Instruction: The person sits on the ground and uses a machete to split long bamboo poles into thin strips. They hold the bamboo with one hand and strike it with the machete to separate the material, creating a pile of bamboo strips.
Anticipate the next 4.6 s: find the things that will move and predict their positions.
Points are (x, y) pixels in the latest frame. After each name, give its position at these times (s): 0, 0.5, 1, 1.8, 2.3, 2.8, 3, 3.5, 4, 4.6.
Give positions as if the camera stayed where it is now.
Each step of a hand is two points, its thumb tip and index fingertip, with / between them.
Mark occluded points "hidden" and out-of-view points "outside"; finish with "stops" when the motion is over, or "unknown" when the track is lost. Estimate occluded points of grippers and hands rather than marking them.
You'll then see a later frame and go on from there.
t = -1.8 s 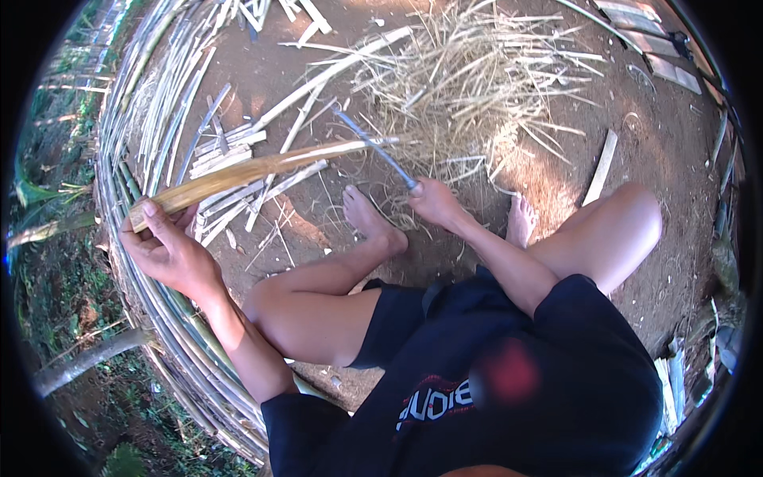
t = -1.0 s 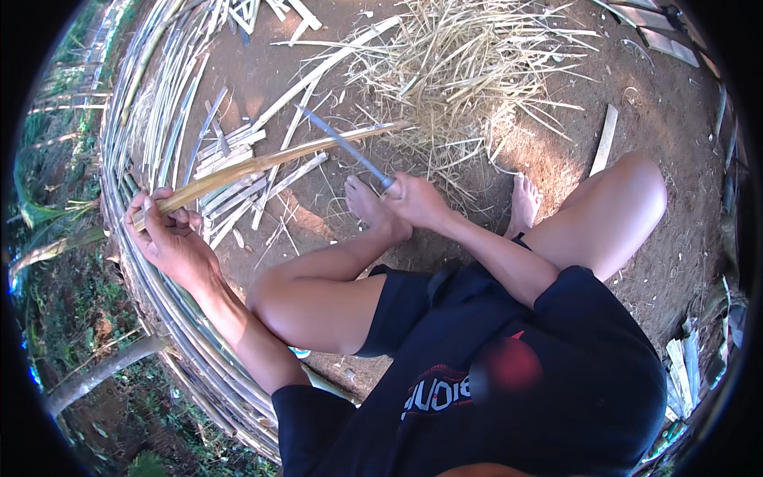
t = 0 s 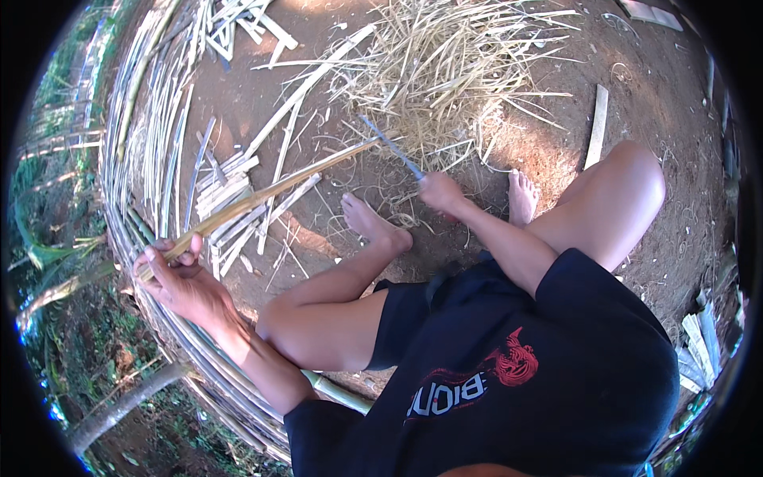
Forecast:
machete with a wooden handle: (403, 157) (411, 155) (400, 162) (423, 165) (395, 168) (415, 162) (416, 161) (418, 163) (421, 163) (430, 157)
left hand: (149, 254)/(153, 251) (147, 247)/(156, 246) (149, 245)/(158, 240) (156, 260)/(153, 247) (161, 265)/(159, 256) (161, 262)/(159, 255) (160, 263)/(159, 255) (161, 266)/(161, 258) (164, 272)/(160, 267) (158, 274)/(158, 256)
right hand: (419, 193)/(421, 191) (428, 185)/(429, 184) (425, 184)/(428, 183) (432, 192)/(435, 195) (422, 190)/(427, 190) (430, 188)/(434, 189) (429, 188)/(432, 189) (434, 189)/(438, 190) (433, 187)/(441, 187) (446, 184)/(454, 178)

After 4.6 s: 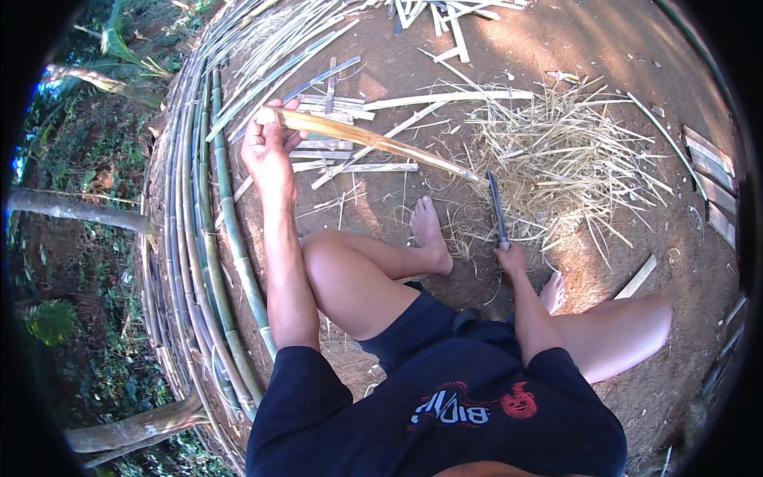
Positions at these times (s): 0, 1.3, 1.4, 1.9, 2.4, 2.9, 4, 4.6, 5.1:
thin shaved yellow bamboo strip: (374, 141) (684, 104) (681, 106) (667, 141) stops
left hand: (271, 113)/(278, 102) (298, 58)/(309, 35) (309, 56)/(318, 34) (359, 48)/(364, 27) (364, 165)/(373, 150) (410, 223)/(441, 221) (387, 189)/(420, 181) (367, 206)/(402, 189) (366, 209)/(401, 191)
right hand: (497, 249)/(505, 249) (702, 182)/(713, 194) (719, 189)/(729, 195) (640, 321)/(633, 303) (637, 265)/(653, 251) (644, 247)/(647, 243) (648, 274)/(655, 262) (588, 339)/(620, 327) (590, 339)/(622, 328)

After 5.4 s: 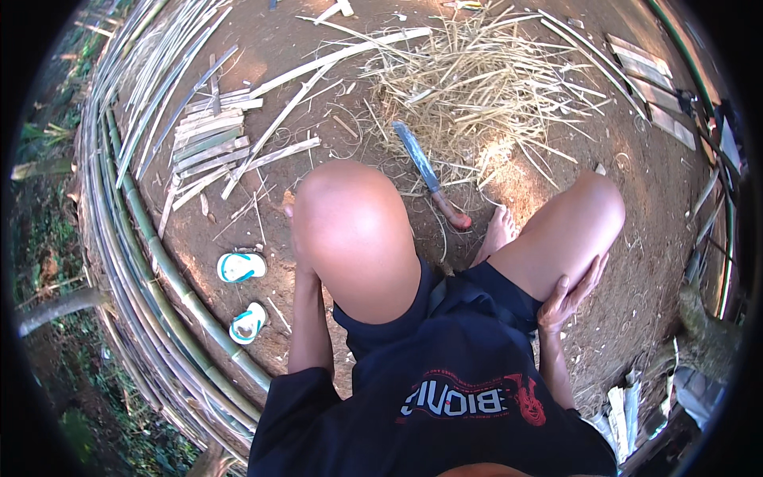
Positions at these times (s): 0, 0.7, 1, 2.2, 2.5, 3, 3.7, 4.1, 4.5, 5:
wide bamboo slat with a brown side: (337, 55) (337, 55) (337, 55) (230, 23) outside outside (337, 49) (311, 78) (301, 93) (273, 116)
left hand: (291, 208)/(323, 180) (337, 184)/(342, 184) (304, 149)/(308, 151) (238, 18)/(241, 14) (209, 5)/outside (138, 53)/(188, 18) (308, 1)/(325, 6) (231, 29)/(230, 18) (178, 71)/(184, 51) (159, 100)/(159, 83)
right hand: (568, 277)/(602, 256) (571, 262)/(603, 247) (557, 246)/(582, 236) (511, 225)/(515, 226) (502, 217)/(508, 214) (553, 249)/(576, 226) (572, 279)/(603, 260) (499, 210)/(497, 195) (435, 213)/(443, 195) (414, 199)/(421, 202)

